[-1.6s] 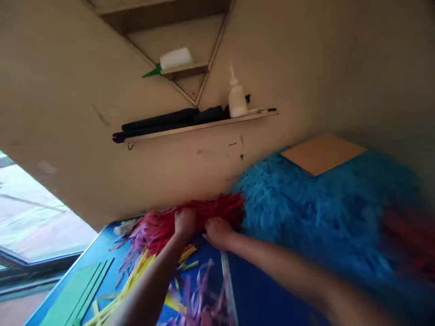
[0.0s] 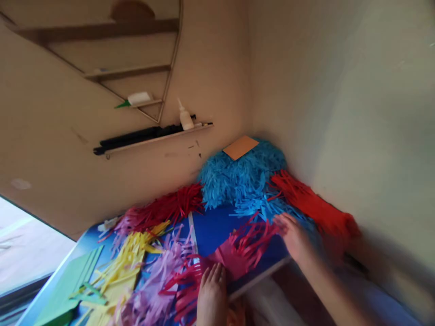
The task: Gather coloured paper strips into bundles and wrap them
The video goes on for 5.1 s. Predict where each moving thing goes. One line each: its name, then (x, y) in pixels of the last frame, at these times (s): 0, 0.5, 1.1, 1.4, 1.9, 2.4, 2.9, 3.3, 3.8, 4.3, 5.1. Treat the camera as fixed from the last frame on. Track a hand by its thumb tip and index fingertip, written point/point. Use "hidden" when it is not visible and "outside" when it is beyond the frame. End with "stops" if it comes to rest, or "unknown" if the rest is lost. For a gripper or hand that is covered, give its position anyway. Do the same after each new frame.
red fringed tissue paper strip: (230, 258) (226, 267) (225, 267) (225, 267) (225, 263) (226, 261) (226, 262) (225, 258) (224, 262) stops
left hand: (216, 289)/(226, 271) (214, 284)/(218, 283) (211, 268)/(212, 279) (212, 268)/(212, 279) (223, 283)/(226, 273) (218, 271)/(220, 274) (216, 264)/(214, 277) (216, 267)/(221, 270) (217, 265)/(221, 269) (213, 274)/(215, 278) (217, 269)/(225, 268)
right hand: (281, 219)/(280, 217) (240, 262)/(239, 266) (231, 254)/(235, 254) (230, 255)/(235, 255) (241, 272)/(232, 267) (234, 254)/(236, 257) (232, 253)/(237, 255) (234, 260)/(234, 256) (228, 263)/(227, 256) (240, 254)/(242, 254) (231, 258)/(235, 259)

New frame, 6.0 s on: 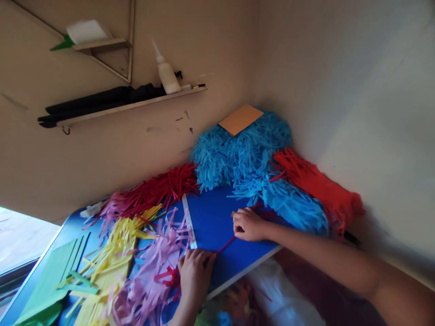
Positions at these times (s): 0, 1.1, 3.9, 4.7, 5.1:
red fringed tissue paper strip: (225, 246) (218, 251) (201, 294) (213, 305) (215, 311)
left hand: (212, 252)/(213, 257) (210, 253)/(217, 252) (197, 285)/(200, 281) (211, 291)/(215, 284) (214, 292)/(217, 294)
right hand: (236, 232)/(238, 235) (222, 249)/(222, 250) (214, 234)/(212, 234) (221, 279)/(221, 286) (224, 286)/(222, 290)

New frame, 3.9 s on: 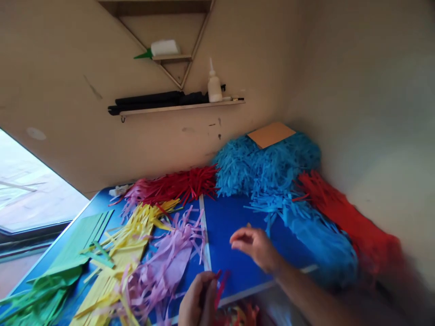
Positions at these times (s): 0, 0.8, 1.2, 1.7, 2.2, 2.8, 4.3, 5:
red fringed tissue paper strip: (219, 292) (232, 306) (232, 313) (231, 313) (235, 313) (242, 314) stops
thin white ribbon: hidden (239, 288) (242, 294) (243, 297) hidden hidden hidden hidden
left hand: (217, 281)/(217, 279) (231, 292)/(235, 287) (233, 293)/(235, 297) (236, 296)/(238, 298) (239, 299)/(242, 306) (245, 307)/(245, 304) (237, 304)/(244, 303) (238, 306)/(244, 306)
right hand: (234, 237)/(231, 237) (241, 284)/(241, 290) (242, 292)/(241, 294) (243, 297)/(238, 293) (245, 295)/(243, 287) (251, 301)/(249, 298) (251, 298)/(245, 298) (250, 300)/(244, 301)

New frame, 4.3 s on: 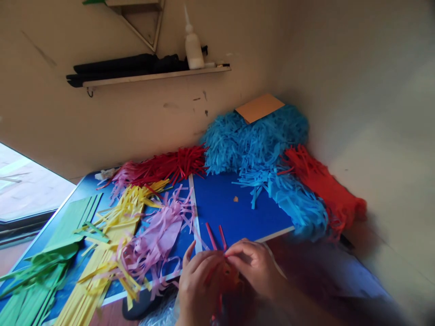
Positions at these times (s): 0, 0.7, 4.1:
right hand: (229, 256)/(224, 258) (229, 258)/(223, 259) outside

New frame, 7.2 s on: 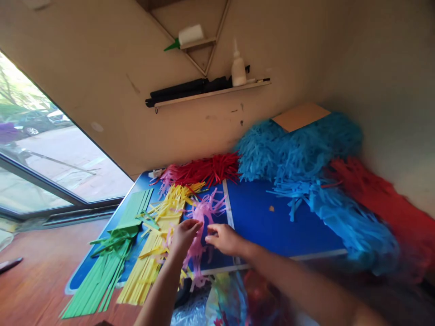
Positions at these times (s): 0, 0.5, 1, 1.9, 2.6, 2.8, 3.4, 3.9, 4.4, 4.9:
lilac fringed tissue paper strip: (200, 231) (199, 229) (186, 224) (209, 210) (255, 228) (254, 229) (254, 234) stops
left hand: (203, 223)/(200, 227) (192, 221)/(190, 222) (169, 195)/(171, 200) (220, 221)/(227, 206) (263, 260)/(261, 235) (267, 261)/(264, 238) (244, 251)/(253, 242) (254, 246)/(257, 244) (243, 233)/(243, 240) (243, 232)/(242, 239)
right hand: (206, 239)/(204, 233) (208, 221)/(207, 223) (190, 258)/(195, 239) (261, 193)/(233, 197) (282, 225)/(283, 212) (259, 232)/(255, 214) (271, 239)/(268, 239) (271, 238)/(271, 243) (265, 228)/(267, 233) (266, 228)/(268, 232)

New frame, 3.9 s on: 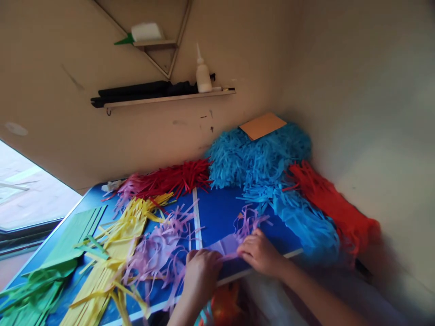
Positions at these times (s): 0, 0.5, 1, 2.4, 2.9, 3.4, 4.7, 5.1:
left hand: (220, 260)/(224, 256) (210, 246)/(211, 253) (211, 245)/(210, 252) (209, 254)/(214, 258) (206, 251)/(207, 262) (209, 248)/(213, 244) (207, 256)/(212, 261) (210, 250)/(209, 257)
right hand: (237, 248)/(238, 253) (233, 237)/(235, 241) (234, 236)/(236, 241) (232, 240)/(233, 242) (227, 235)/(230, 236) (228, 233)/(230, 231) (236, 244)/(239, 243) (238, 237)/(241, 240)

